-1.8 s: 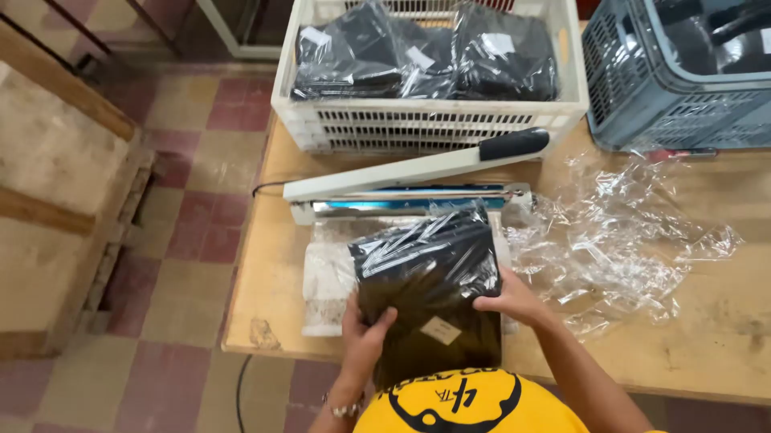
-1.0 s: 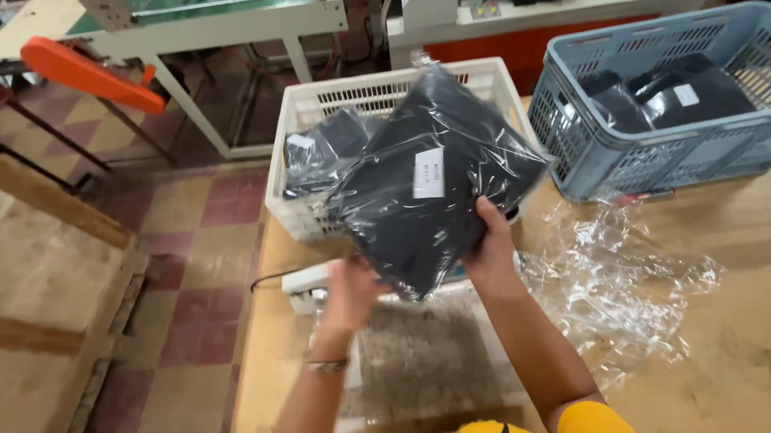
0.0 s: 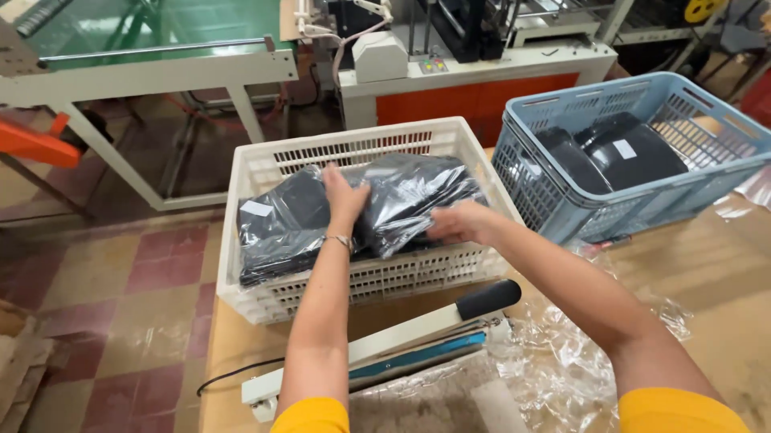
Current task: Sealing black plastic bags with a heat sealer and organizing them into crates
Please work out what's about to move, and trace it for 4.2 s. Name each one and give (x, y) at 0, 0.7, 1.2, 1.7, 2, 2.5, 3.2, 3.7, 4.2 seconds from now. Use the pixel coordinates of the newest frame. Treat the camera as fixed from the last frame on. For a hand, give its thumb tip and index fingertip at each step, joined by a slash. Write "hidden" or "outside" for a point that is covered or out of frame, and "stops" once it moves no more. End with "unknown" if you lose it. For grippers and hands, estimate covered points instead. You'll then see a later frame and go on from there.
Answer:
black bag pack in clear plastic: (416, 202) (382, 189) stops
black bag pack in clear plastic: (569, 160) (569, 160) (569, 160) (569, 160) (569, 160) (569, 154) (581, 140) (709, 89) (720, 245)
left hand: (367, 185)/(331, 161) (415, 221)/(420, 219) (607, 192)/(600, 191) (598, 194)/(596, 197) (577, 198)/(575, 202) (588, 189)/(588, 192) (608, 67)/(615, 74) outside unknown
right hand: (432, 212)/(429, 221) (608, 264)/(598, 258) (622, 210)/(633, 171) (618, 202)/(639, 178) (629, 196)/(640, 180) (634, 192)/(645, 177) (647, 190)/(652, 176) (627, 178)/(669, 164) outside

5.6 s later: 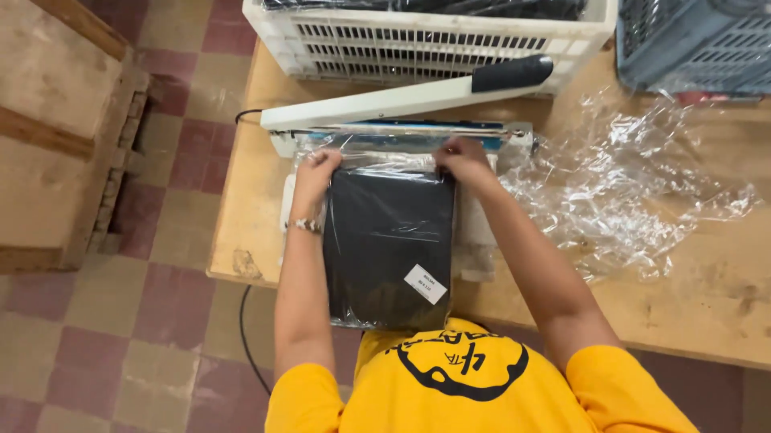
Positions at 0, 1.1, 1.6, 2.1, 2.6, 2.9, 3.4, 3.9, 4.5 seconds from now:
black bag pack in clear plastic: (389, 247) (396, 244) (397, 242) (396, 233) (394, 234) (400, 225) (405, 226) (404, 223) (422, 218)
left hand: (338, 152)/(338, 151) (327, 147)/(324, 149) (322, 147)/(321, 147) (281, 119)/(279, 122) (384, 93)/(377, 108) (375, 86)/(351, 117) (340, 107)/(331, 110) (335, 95)/(328, 95) (297, 165)/(297, 172)
right hand: (432, 157)/(437, 153) (468, 128)/(467, 131) (467, 128)/(466, 133) (469, 116)/(468, 119) (462, 109)/(467, 105) (477, 115)/(481, 107) (482, 110)/(482, 103) (495, 103)/(485, 90) (490, 110)/(491, 103)

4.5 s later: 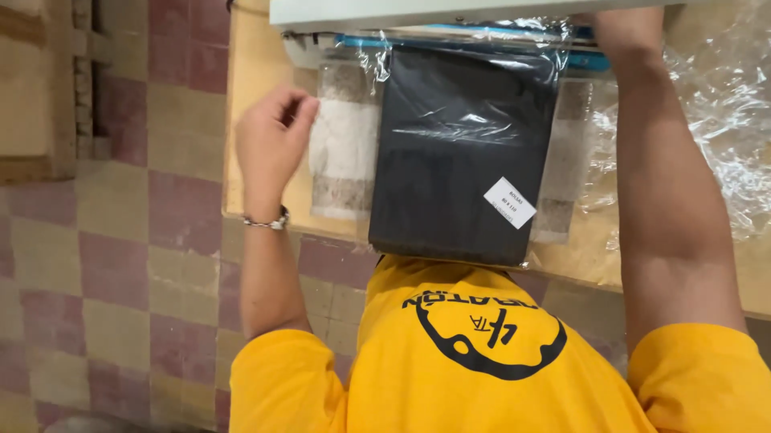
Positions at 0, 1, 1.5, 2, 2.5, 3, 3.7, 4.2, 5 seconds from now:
black bag pack in clear plastic: (464, 154) (441, 167) (445, 169) (438, 170) (439, 169) (438, 166) (444, 168) stops
white heat sealer with black-handled lever: (470, 10) (470, 10) outside (455, 30) (448, 32) (457, 33) stops
left hand: (314, 101)/(315, 110) (342, 102)/(345, 111) (488, 164)/(494, 103) (519, 165)/(522, 95) (540, 141)/(541, 85) outside (358, 6)/outside outside outside
right hand: outside outside outside (512, 5)/(536, 10) (511, 9)/(533, 10) outside/(575, 12) outside outside outside

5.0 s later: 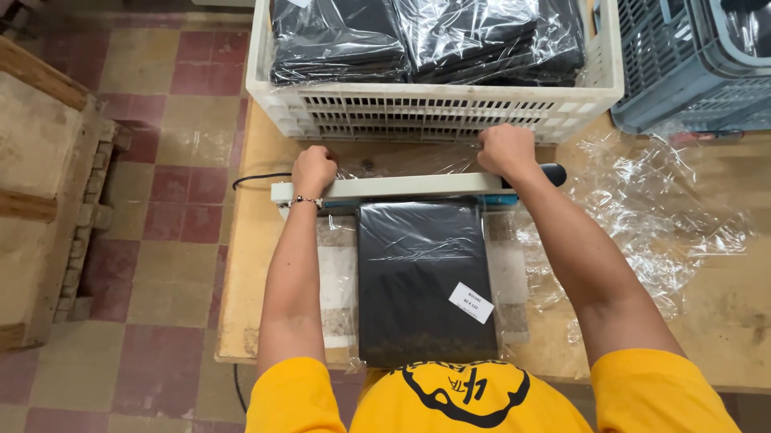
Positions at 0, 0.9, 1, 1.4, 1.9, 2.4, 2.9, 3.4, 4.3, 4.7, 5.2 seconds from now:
white heat sealer with black-handled lever: (418, 185) (412, 190) (411, 192) (412, 192) (411, 192) (411, 192) (409, 192) (412, 189) (432, 171) stops
left hand: (327, 162)/(333, 159) (330, 164)/(330, 162) (331, 162)/(328, 161) (330, 160)/(326, 159) (331, 157)/(329, 152) (383, 261)/(346, 251) (393, 275)/(340, 267) (396, 276)/(344, 260) (374, 170)/(359, 162) (381, 184)/(378, 183) (386, 174)/(380, 180)
right hand: (483, 151)/(483, 148) (471, 159)/(480, 160) (470, 158)/(478, 159) (474, 152)/(481, 155) (473, 152)/(480, 153) (469, 154)/(478, 154) (465, 153)/(475, 149) (463, 145)/(474, 137) (397, 243)/(408, 200) (382, 264)/(394, 213) (380, 262)/(396, 213)

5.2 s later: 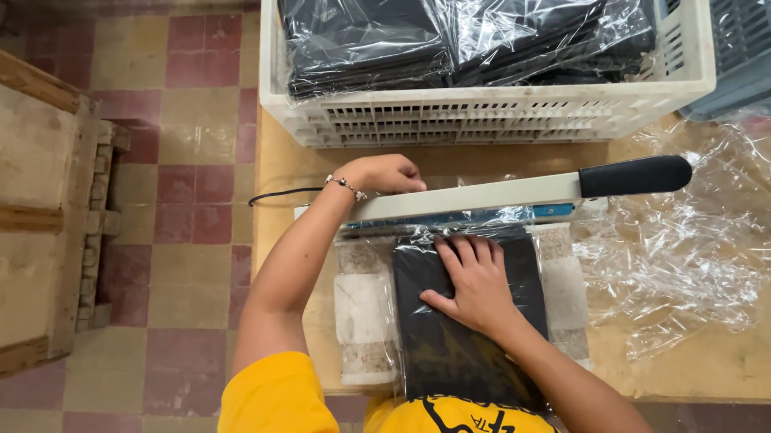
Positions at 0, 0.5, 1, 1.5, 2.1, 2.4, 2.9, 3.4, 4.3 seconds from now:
black bag pack in clear plastic: (470, 315) (469, 321) (469, 325) (471, 333) (468, 328) (465, 319) (467, 304) stops
white heat sealer with black-handled lever: (482, 196) (482, 196) (482, 196) (482, 196) (482, 196) (482, 196) (482, 196) (482, 196) (455, 199)
left hand: (420, 190)/(412, 195) (411, 163)/(408, 163) (499, 293)/(492, 239) (474, 288)/(469, 254) (364, 226)/(359, 228) (360, 233)/(351, 240) (357, 237)/(349, 240) (354, 236)/(347, 240) (374, 188)/(363, 186)
right hand: (422, 294)/(436, 238) (499, 230)/(531, 214) (508, 217)/(518, 228) (525, 200)/(531, 209) (519, 189)/(531, 207) (518, 189)/(532, 188) (516, 159)/(516, 160) (535, 226)/(546, 226) (521, 170)/(530, 171)

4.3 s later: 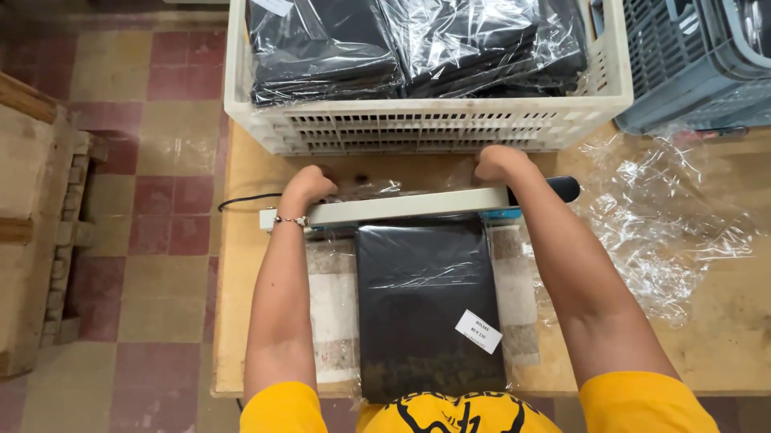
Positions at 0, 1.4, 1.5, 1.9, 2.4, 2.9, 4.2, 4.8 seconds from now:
black bag pack in clear plastic: (428, 308) (417, 307) (416, 307) (426, 297) (415, 292) (415, 300) (423, 308) (422, 304)
left hand: (340, 193)/(331, 192) (396, 179)/(378, 180) (397, 179)/(379, 177) (382, 258)/(350, 245) (386, 300)/(333, 296) (391, 292)/(355, 294) (410, 297)/(379, 271) (406, 292)/(378, 269)
right hand: (477, 177)/(488, 178) (456, 178)/(461, 181) (456, 178)/(459, 179) (437, 204)/(455, 184) (430, 192)/(461, 182) (428, 187)/(459, 180) (431, 179)/(456, 176) (433, 157)/(458, 159)

